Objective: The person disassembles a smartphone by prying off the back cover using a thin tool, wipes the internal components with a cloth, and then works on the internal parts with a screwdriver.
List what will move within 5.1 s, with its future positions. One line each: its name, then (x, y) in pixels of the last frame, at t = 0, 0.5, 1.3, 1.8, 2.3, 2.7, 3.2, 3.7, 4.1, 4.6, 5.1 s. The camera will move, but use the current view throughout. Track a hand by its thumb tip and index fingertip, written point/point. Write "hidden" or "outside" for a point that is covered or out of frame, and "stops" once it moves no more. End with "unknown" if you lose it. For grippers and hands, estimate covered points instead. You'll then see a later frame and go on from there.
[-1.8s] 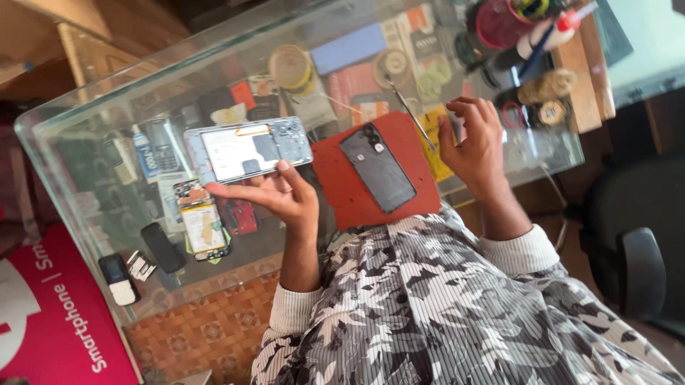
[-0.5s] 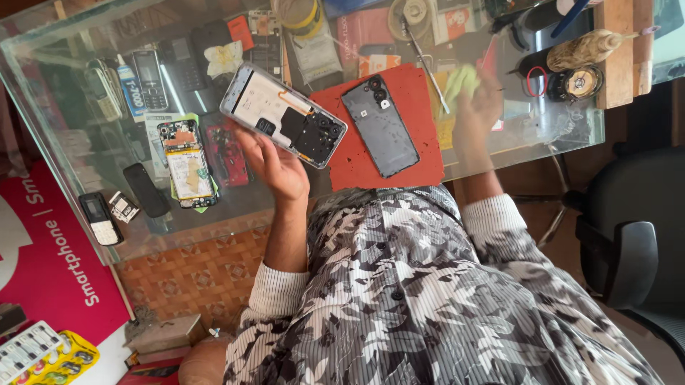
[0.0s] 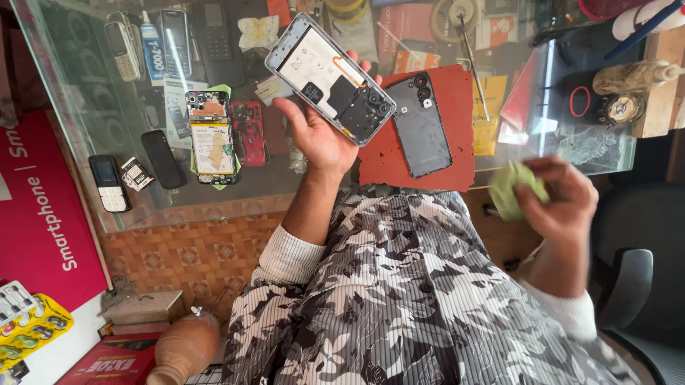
opened smartphone body with white battery: (330, 79) (321, 76) (349, 76) (366, 73) (376, 72) (354, 63) (368, 67) (328, 58) (382, 111) (376, 106) (379, 105)
light green cloth: (516, 189) (370, 129) (414, 79) (403, 90) (407, 88) (408, 140) (409, 105) (484, 97) (424, 80) (417, 78) (427, 71)
left hand: (273, 102)/(323, 49) (284, 111)/(319, 49) (285, 102)/(340, 40) (302, 89)/(352, 34) (305, 84)/(358, 29) (279, 87)/(333, 20) (301, 89)/(362, 24) (271, 76)/(315, 26) (342, 91)/(379, 80) (344, 86)/(376, 78) (349, 85)/(378, 74)
right hand: (521, 185)/(530, 182) (389, 143)/(371, 125) (417, 111)/(409, 88) (411, 116)/(398, 87) (413, 111)/(408, 90) (421, 140)/(415, 124) (418, 120)/(407, 107) (488, 97)/(494, 87) (431, 105)/(418, 85) (428, 91)/(419, 75) (436, 93)/(424, 79)

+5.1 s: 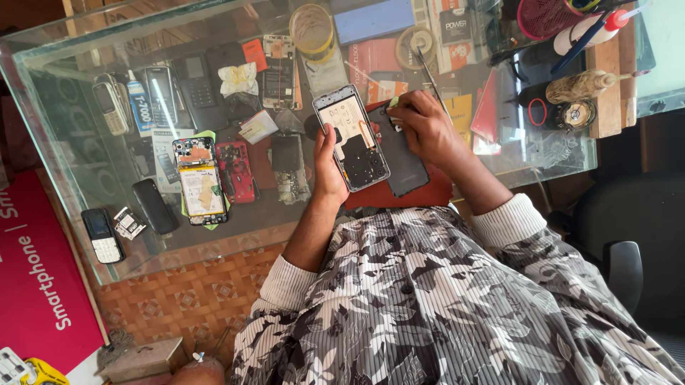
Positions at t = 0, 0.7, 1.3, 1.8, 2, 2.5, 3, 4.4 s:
opened smartphone body with white battery: (351, 139) (336, 145) (305, 137) (285, 146) (298, 151) (295, 135) stops
dark grey phone back cover: (399, 152) (399, 152) (399, 152) (399, 152) (399, 152) (399, 152) (399, 152) (386, 122)
light green cloth: (394, 105) (373, 100) (361, 118) (357, 115) (361, 122) (409, 98) hidden (374, 106)
left hand: (326, 124)/(351, 112) (303, 137)/(331, 117) (269, 131)/(305, 111) (283, 130)/(271, 127) (289, 135)/(269, 130) (379, 161)/(337, 107) (394, 165)/(355, 102) (392, 161)/(356, 83)
right hand: (404, 122)/(392, 112) (386, 119)/(370, 102) (380, 139)/(357, 127) (374, 137)/(351, 119) (377, 145)/(356, 127) (427, 108)/(411, 97) (457, 62)/(449, 54) (384, 140)/(368, 122)

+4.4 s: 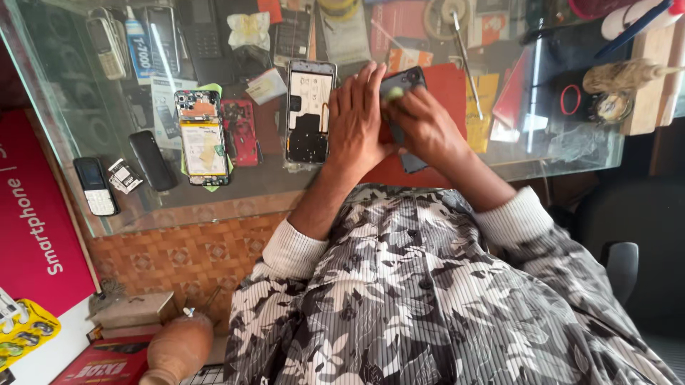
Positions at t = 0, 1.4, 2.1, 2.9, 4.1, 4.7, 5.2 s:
dark grey phone back cover: (407, 118) (403, 116) (397, 117) (426, 118) (419, 120) (422, 123) (400, 129)
light green cloth: (394, 95) (420, 85) (418, 104) (416, 127) (429, 104) (456, 68) (458, 78)
left hand: (403, 155)/(378, 67) (402, 155)/(386, 85) (398, 155)/(397, 82) (399, 126)/(401, 87) (413, 135)/(400, 78) (415, 135)/(409, 74) (386, 98)/(385, 74)
right hand: (399, 133)/(385, 111) (430, 103)/(428, 85) (420, 104)/(419, 75) (422, 155)/(409, 132) (437, 121)/(427, 107) (442, 71)/(443, 59) (460, 92)/(476, 69)

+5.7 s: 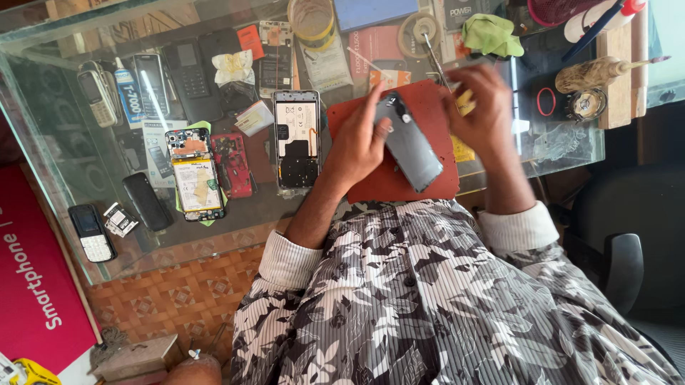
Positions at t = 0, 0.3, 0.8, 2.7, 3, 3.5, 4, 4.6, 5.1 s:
opened smartphone body with white battery: (298, 139) (298, 139) (304, 119) (410, 138) (410, 133) (410, 133) (410, 133) (410, 133) (407, 127)
dark grey phone back cover: (408, 141) (412, 140) (414, 133) (509, 101) stops
left hand: (390, 118)/(382, 80) (356, 115)/(306, 76) (327, 123)/(279, 87) (397, 174)/(373, 122) (393, 190)/(369, 114) (384, 173)/(360, 115) (383, 174)/(361, 115) (384, 171)/(361, 112) (381, 162)/(361, 111)
right hand: (442, 91)/(446, 73) (397, 149)/(421, 91) (402, 155)/(439, 100) (676, 46)/outside (572, 78)/(592, 60) (469, 121)/(478, 108) (468, 118)/(479, 110) (547, 78)/(571, 74) (519, 113)/(546, 118)

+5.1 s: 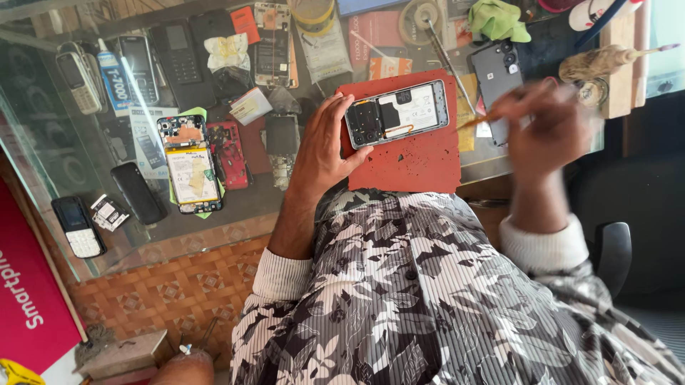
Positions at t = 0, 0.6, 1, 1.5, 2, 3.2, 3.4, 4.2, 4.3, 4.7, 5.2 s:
dark grey phone back cover: (500, 88) (500, 88) (500, 88) (500, 88) (500, 88) (500, 88) (500, 88) (500, 90) (508, 86) (384, 47) (375, 45)
orange precision screwdriver: (484, 118) (406, 125) (405, 127) (385, 138) (393, 129) (436, 102) (452, 102) (531, 69) (535, 65) (383, 17) (373, 16)
left hand: (371, 150)/(349, 97) (377, 148)/(350, 92) (376, 149)/(350, 92) (379, 145)/(353, 90) (378, 143)/(354, 90) (385, 142)/(381, 124) (411, 139)/(408, 125) (389, 124)/(377, 121) (383, 122)/(369, 119) (392, 123)/(376, 120) (366, 121)/(354, 119)
right hand: (509, 97)/(535, 101) (402, 135)/(426, 122) (397, 136)/(417, 124) (389, 145)/(392, 140) (393, 133)/(399, 120) (422, 112)/(462, 81) (438, 111)/(488, 78) (507, 80)/(531, 70) (523, 72)/(538, 66) (395, 26)/(395, 13) unknown

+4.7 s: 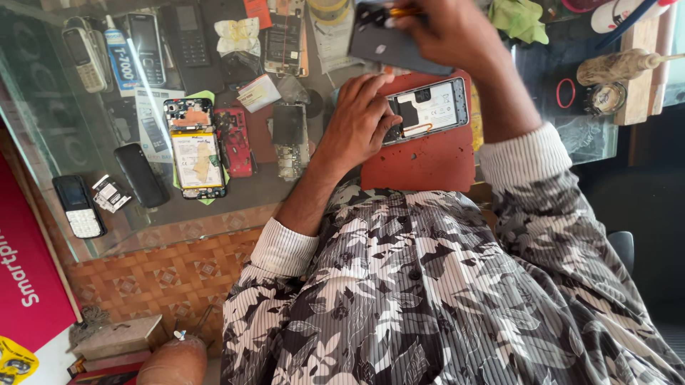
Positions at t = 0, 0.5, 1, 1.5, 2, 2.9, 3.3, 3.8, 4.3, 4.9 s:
dark grey phone back cover: (398, 43) (389, 39) (380, 35) (364, 45) stops
orange precision screwdriver: (398, 12) (388, 10) (378, 8) (401, 55) (425, 102) (393, 112) (392, 106) (400, 104) (403, 102) (436, 90)
left hand: (400, 120)/(384, 117) (375, 117)/(363, 114) (372, 58)/(372, 51) (356, 66)/(361, 41) (393, 152)/(374, 108) (390, 146)/(376, 108) (391, 149)/(377, 108) (390, 150)/(378, 111) (385, 123)/(379, 108) (389, 118)/(384, 111)

